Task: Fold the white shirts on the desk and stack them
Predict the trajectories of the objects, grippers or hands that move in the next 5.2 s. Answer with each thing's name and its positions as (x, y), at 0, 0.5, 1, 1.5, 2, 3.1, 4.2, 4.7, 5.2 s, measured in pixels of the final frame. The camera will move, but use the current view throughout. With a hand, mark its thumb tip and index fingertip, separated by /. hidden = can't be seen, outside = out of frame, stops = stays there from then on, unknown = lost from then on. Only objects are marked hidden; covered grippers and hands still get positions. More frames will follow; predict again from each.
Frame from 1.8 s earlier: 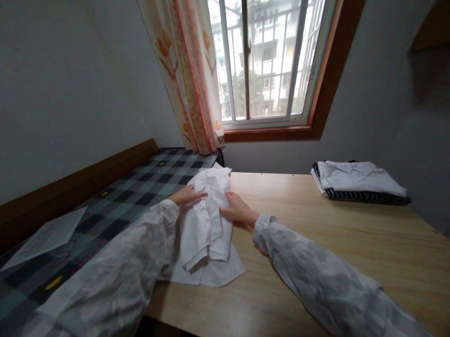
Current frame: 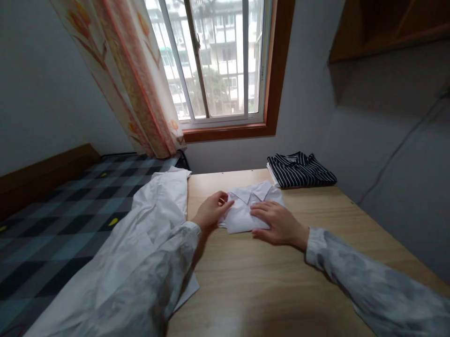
white collared shirt: (251, 206) (249, 210) (242, 211) (242, 212) (242, 212) (247, 212) (242, 210) stops
left hand: (234, 200)/(230, 200) (224, 201)/(223, 203) (236, 206)/(240, 201) (238, 206)/(239, 212) (238, 208)/(240, 210) (244, 215)/(243, 215) (241, 211)/(242, 214) (242, 211)/(242, 216) (239, 205)/(237, 212)
right hand: (253, 227)/(250, 213) (254, 202)/(253, 193) (246, 202)/(243, 201) (252, 203)/(242, 203) (243, 208)/(240, 209) (256, 191)/(255, 190) (243, 212)/(242, 215) (241, 216)/(238, 220) (240, 211)/(239, 214)

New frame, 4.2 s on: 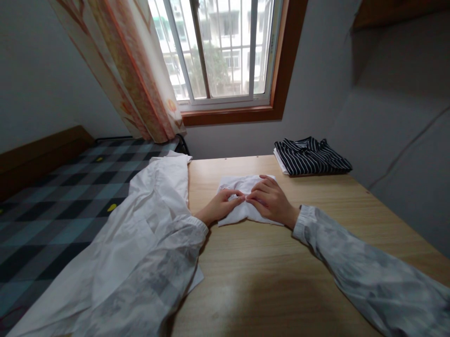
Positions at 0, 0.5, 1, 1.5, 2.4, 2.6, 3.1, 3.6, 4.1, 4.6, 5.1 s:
white collared shirt: (247, 198) (247, 197) (245, 195) (244, 194) (244, 193) (243, 192) (243, 190) (243, 191) (245, 186) (244, 188) (243, 174)
left hand: (246, 198)/(247, 202) (248, 198)/(247, 204) (245, 193)/(242, 200) (245, 193)/(245, 198) (246, 195)/(247, 199) (245, 195)/(245, 200) (245, 192)/(243, 198) (245, 192)/(244, 197) (232, 179)/(231, 186) (249, 213)/(237, 185) (238, 178)/(236, 184)
right hand: (248, 200)/(248, 203) (247, 204)/(243, 208) (245, 198)/(245, 202) (245, 201)/(242, 204) (248, 199)/(248, 202) (247, 203)/(244, 205) (249, 201)/(245, 203) (249, 199)/(246, 201) (264, 178)/(265, 179) (262, 184)/(263, 179) (265, 186)/(267, 165)

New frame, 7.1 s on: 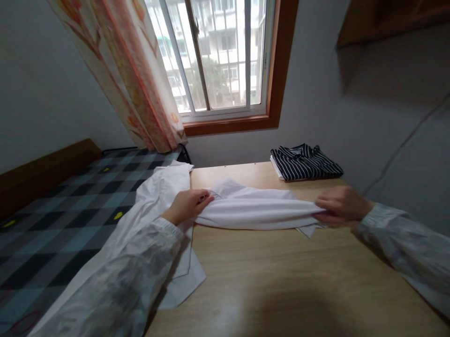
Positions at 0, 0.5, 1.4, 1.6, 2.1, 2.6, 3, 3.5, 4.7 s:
white collared shirt: (257, 207) (267, 209) (265, 211) (264, 211) (263, 212) (264, 212) (262, 208) (261, 209) (258, 222)
left hand: (213, 198)/(208, 203) (231, 196)/(228, 199) (240, 198)/(232, 204) (238, 198)/(235, 203) (235, 197)/(232, 203) (237, 197)/(236, 202) (230, 194)/(229, 199) (218, 185)/(219, 188) (243, 197)/(238, 201)
right hand: (313, 214)/(322, 210) (248, 194)/(252, 194) (237, 193)/(236, 197) (236, 193)/(236, 197) (237, 191)/(239, 196) (236, 193)/(235, 196) (261, 173)/(260, 176) (276, 205)/(279, 206) (245, 199)/(247, 197)

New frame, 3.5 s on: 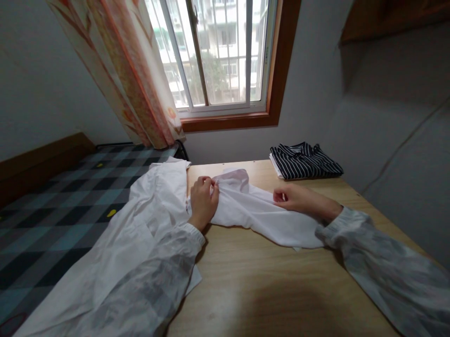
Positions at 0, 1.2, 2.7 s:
white collared shirt: (259, 209) (256, 222) (254, 225)
left hand: (215, 184)/(216, 186) (240, 196)/(236, 200) (238, 199)/(235, 201)
right hand: (274, 205)/(277, 205) (243, 198)/(245, 196) (244, 195)/(244, 197)

